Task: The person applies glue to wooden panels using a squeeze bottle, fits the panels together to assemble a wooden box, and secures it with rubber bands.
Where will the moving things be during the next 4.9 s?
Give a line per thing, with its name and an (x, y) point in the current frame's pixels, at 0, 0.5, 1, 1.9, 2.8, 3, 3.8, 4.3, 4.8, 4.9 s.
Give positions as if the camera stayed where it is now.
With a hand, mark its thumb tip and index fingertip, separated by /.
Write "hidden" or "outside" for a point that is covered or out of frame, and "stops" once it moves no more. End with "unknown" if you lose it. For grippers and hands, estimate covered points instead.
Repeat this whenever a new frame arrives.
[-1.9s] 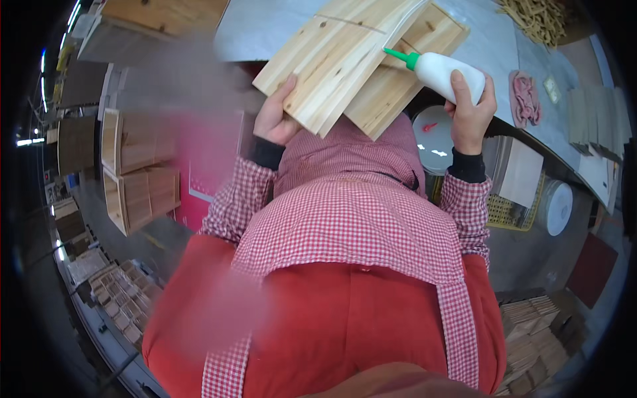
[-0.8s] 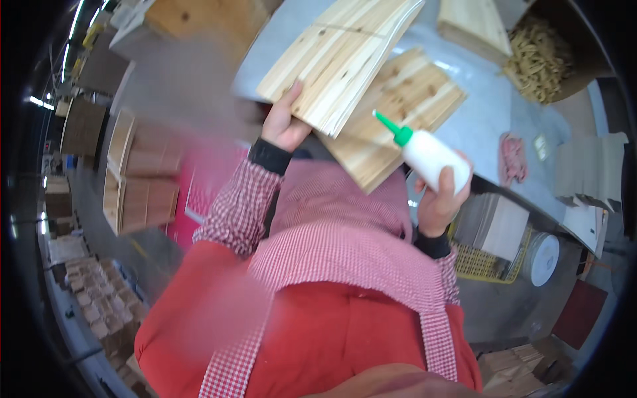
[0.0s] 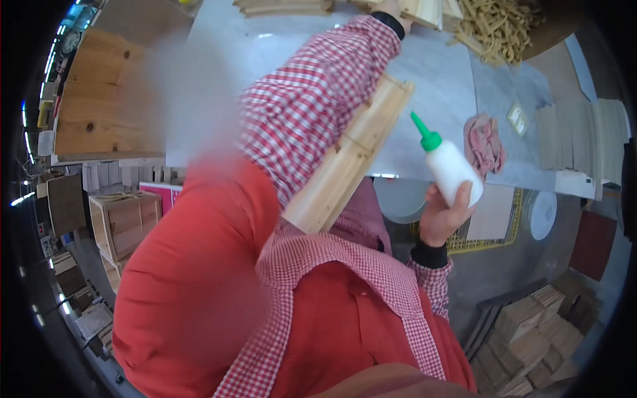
white glue bottle with green nozzle: (450, 169) (408, 86) (343, 129) (465, 157) (402, 209) (371, 247) (410, 231) (449, 184) (450, 161) (448, 158)
grooved pine panel with amber stripes: (353, 154) (330, 145) (324, 162) (329, 149) (314, 149) (306, 156) (224, 140) (228, 129) (221, 139) (221, 139)
left hand: (409, 0)/outside (248, 178)/(253, 177) (291, 206)/(303, 194) (286, 193)/(299, 176) (278, 181)/(292, 163) (278, 174)/(290, 156) (215, 169)/(221, 153) (204, 147)/(216, 160) outside outside
right hand: (470, 183)/(464, 167) (417, 90)/(425, 89) (342, 131)/(366, 115) (479, 163)/(480, 158) (411, 212)/(423, 200) (380, 249)/(396, 231) (426, 249)/(431, 221) (468, 201)/(462, 180) (471, 171)/(461, 159) (470, 167)/(460, 156)

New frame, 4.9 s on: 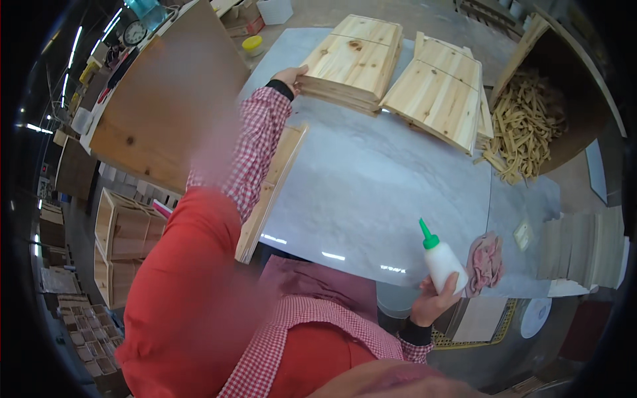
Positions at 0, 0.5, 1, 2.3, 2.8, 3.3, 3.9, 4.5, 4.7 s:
white glue bottle with green nozzle: (443, 264) (450, 272) (469, 307) (432, 204) (414, 199) (454, 253) (367, 271) (441, 314) (468, 297)
grooved pine panel with large dark knot: (353, 54) (327, 64) (319, 245) (333, 277) (336, 277) (329, 279) stops
streaked pine panel with X-braced back: hidden hidden hidden (407, 256) (364, 236) stops
left hand: (311, 65)/(301, 71) (298, 74)/(297, 79) (265, 271)/(274, 249) (296, 298)/(301, 286) (299, 300)/(304, 290) (294, 300)/(300, 290) (298, 302)/(303, 291) (293, 296)/(304, 281) (284, 297)/(302, 279)
right hand: (461, 274)/(455, 262) (469, 285)/(464, 268) (483, 326)/(487, 300) (439, 205)/(449, 199) (414, 201)/(438, 187) (453, 254)/(474, 245) (367, 272)/(389, 261) (448, 320)/(456, 309) (479, 309)/(481, 296)

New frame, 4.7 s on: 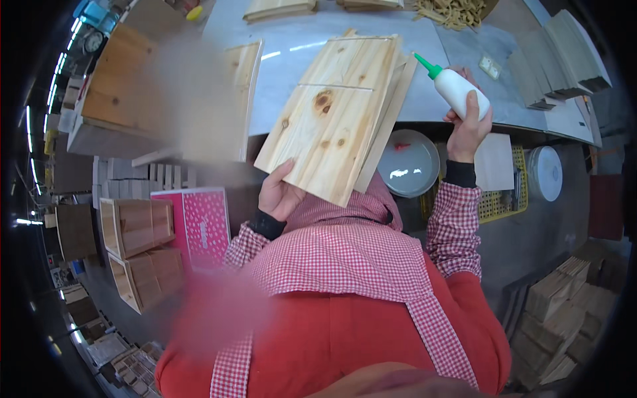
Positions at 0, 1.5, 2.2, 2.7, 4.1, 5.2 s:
white glue bottle with green nozzle: (459, 92) (401, 135) (446, 103) (436, 75) (507, 112) (492, 118)
grooved pine panel with large dark knot: (323, 117) (303, 79) (263, 10) (266, 15) (271, 14) (271, 14)
streaked pine panel with X-braced back: (388, 119) (388, 119) (388, 119) (388, 119) (388, 119) (356, 113)
pink rag: (465, 78) (465, 78) (465, 78) (465, 78) (462, 82) (456, 88)
left hand: (289, 161)/(303, 147) (269, 106)/(283, 91) (243, 34)/(247, 29) (261, 19)/(265, 22) (453, 83)/(448, 60) (341, 173)/(351, 146)
right hand: (474, 93)/(472, 91) (415, 129)/(424, 115) (472, 107)/(464, 96) (454, 72)/(450, 71) (524, 123)/(508, 112) (517, 130)/(497, 115)

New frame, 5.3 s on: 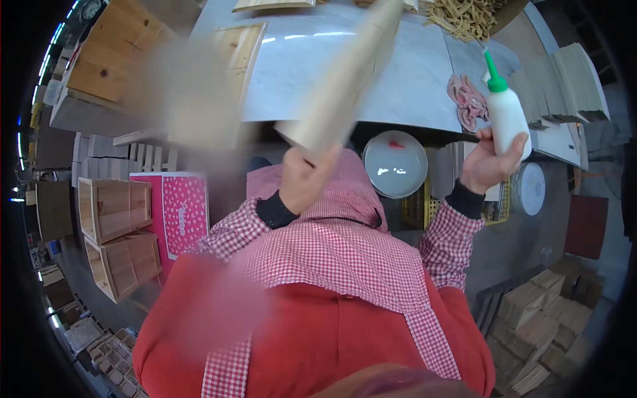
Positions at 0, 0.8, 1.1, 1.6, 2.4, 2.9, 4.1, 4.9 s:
white glue bottle with green nozzle: (507, 119) (389, 37) (418, 50) (392, 75) (434, 114) (464, 89) (426, 162) (485, 121)
streaked pine panel with X-braced back: (343, 85) (342, 118) (342, 118) (345, 111) (343, 105) (338, 104) (337, 93) (346, 78)
left hand: (340, 161)/(335, 124) (313, 154)/(327, 151) (313, 152)/(326, 149) (319, 147)/(333, 143) (331, 147)/(340, 141) (317, 143)/(331, 135) (321, 116)/(333, 109) (330, 113)/(342, 105)
right hand: (525, 137)/(507, 119) (390, 36)/(408, 33) (419, 50)/(435, 41) (399, 72)/(413, 71) (438, 112)/(452, 105) (476, 89)/(474, 91) (434, 158)/(442, 148) (495, 126)/(492, 121)

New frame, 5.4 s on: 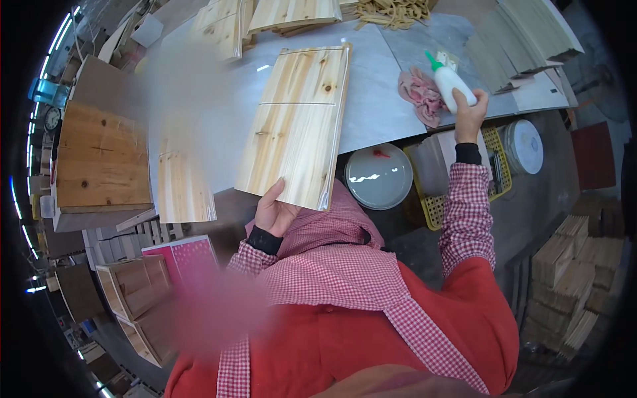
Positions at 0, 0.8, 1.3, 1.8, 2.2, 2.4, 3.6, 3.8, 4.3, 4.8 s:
white glue bottle with green nozzle: (452, 87) (419, 76) (445, 49) (459, 70) (464, 79) stops
grooved pine panel with small knots: (296, 12) (296, 12) (296, 12) (296, 12) (296, 12) (296, 12) (310, 151) (316, 140) (324, 121) (332, 104)
streaked pine panel with X-braced back: (299, 127) (298, 121) (296, 121) (294, 122) (268, 128) (226, 109) (165, 199) (177, 192) (222, 144) (258, 90)
pink rag: (421, 95) (409, 95) (421, 93) (421, 93) (421, 94) (435, 94) stops
right hand: (456, 90)/(472, 91) (424, 76)/(437, 78) (453, 46)/(460, 52) (460, 75)/(473, 73) (426, 91)/(430, 86) (370, 55)/(380, 41) (343, 203)/(312, 185) (336, 204)/(316, 182) unknown

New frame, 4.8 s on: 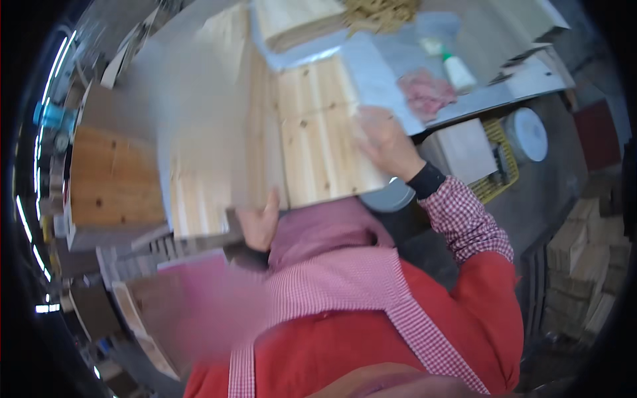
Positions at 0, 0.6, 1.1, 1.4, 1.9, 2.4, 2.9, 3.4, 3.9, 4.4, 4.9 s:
grooved pine panel with small knots: (323, 129) (322, 151) stops
streaked pine panel with X-braced back: (254, 124) (244, 147) (238, 155) (235, 155) (239, 163) (226, 158) (239, 152) (243, 149) (260, 145) (253, 157) (253, 157)
small thin plywood square: (516, 4) outside outside (316, 51) (291, 77) (274, 69) (286, 64) (289, 64) stops
larger pale plywood sheet: (467, 150) (467, 150) (467, 150) (467, 150) (467, 150) (467, 150) (467, 150) (467, 150) (467, 150) (451, 154) (486, 144)
left hand: (272, 191)/(260, 180) (266, 208)/(259, 201) (263, 221)/(255, 215) (267, 215)/(259, 207) (273, 217)/(266, 208) (264, 214)/(258, 205) (274, 212)/(269, 203) (278, 217)/(273, 208) (278, 206)/(268, 195) (284, 236)/(260, 211) (281, 264)/(265, 247)
right hand: (361, 146)/(355, 123) outside outside (353, 29)/(341, 23) (309, 64)/(309, 53) (289, 53)/(291, 45) (296, 49)/(299, 40) (301, 51)/(300, 40) (365, 86)/(370, 84) (441, 182)/(453, 170) (527, 183)/(531, 162)

